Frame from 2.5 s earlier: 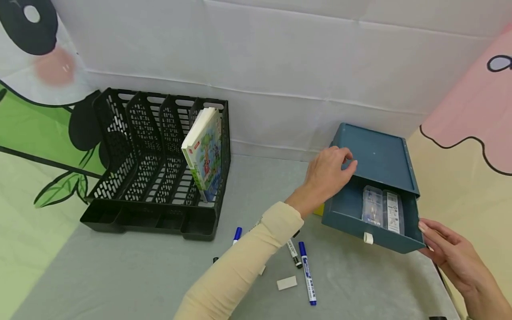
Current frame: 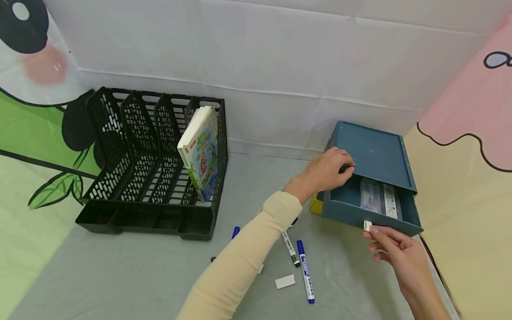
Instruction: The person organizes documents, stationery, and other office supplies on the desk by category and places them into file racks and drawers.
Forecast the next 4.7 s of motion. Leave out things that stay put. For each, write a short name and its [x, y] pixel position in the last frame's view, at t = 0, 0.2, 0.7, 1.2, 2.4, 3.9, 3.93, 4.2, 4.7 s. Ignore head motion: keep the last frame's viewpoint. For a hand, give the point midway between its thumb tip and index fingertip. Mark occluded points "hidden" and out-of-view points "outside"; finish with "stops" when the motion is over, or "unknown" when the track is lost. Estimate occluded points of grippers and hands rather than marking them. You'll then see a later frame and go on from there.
teal drawer with white pull tab: [370, 213] [370, 208] [368, 195] [368, 190] stops
teal drawer with black loop handle: hidden [350, 211] [350, 211] [350, 211] [355, 207] [355, 225] stops
right hand: [358, 226] [357, 219] [358, 198] [358, 193] [346, 211] [353, 246] [355, 246] [373, 236] [388, 226]

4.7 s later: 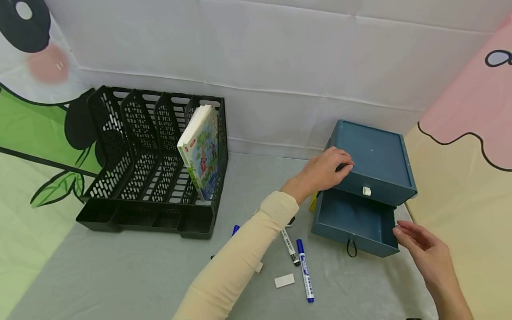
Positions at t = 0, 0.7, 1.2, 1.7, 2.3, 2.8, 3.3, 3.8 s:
white marker with black cap: [288, 242] [288, 242] [288, 242] [288, 242] [288, 242] [284, 240] [283, 230] [302, 212]
left hand: [345, 168] [332, 171] [312, 189] [291, 209] [274, 225] [276, 230] [276, 223] [294, 205]

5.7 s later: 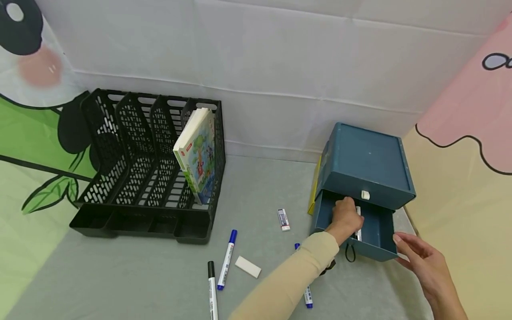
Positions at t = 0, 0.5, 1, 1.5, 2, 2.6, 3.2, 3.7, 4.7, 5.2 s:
white marker with blue cap: [306, 289] [306, 289] [306, 289] [306, 289] [306, 289] [306, 289] [306, 289] [306, 273] [297, 255] [300, 237]

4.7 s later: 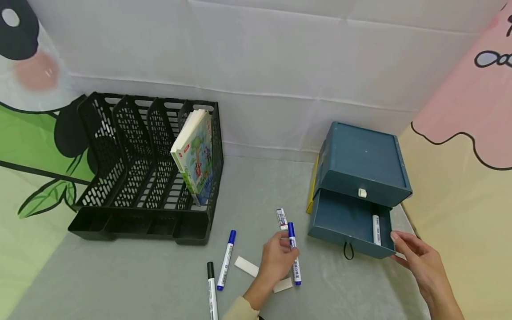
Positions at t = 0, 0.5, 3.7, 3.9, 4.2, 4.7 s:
white marker with blue cap: [294, 253] [297, 236] hidden [369, 225] stops
left hand: [287, 242] [289, 223] unknown

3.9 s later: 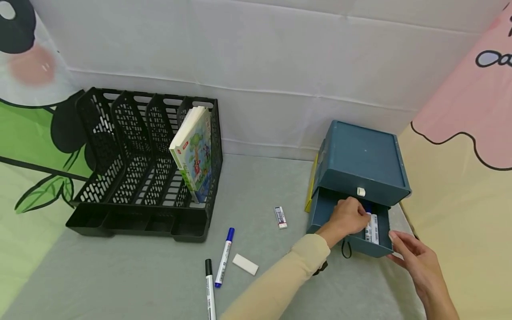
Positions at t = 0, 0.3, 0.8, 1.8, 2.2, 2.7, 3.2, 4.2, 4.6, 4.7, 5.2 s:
white marker with blue cap: [225, 258] [225, 258] [225, 258] [225, 258] [225, 258] [225, 258] [227, 257] [225, 254] [229, 247] [233, 244] [261, 228]
left hand: [359, 217] [356, 211] [333, 205] [270, 216] [248, 222] [225, 237] [221, 245] [221, 245] [227, 237] [230, 233] [256, 215]

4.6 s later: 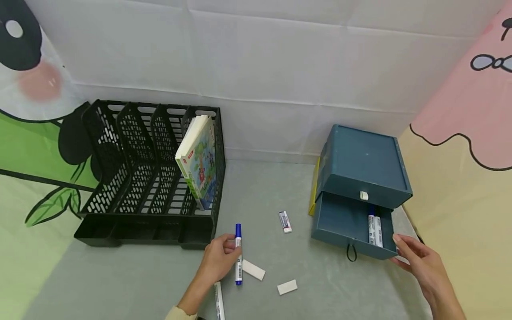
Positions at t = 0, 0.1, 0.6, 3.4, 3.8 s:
white marker with blue cap: [238, 254] [242, 251] [269, 234] hidden [365, 226]
left hand: [233, 242] [236, 239] [262, 220] unknown

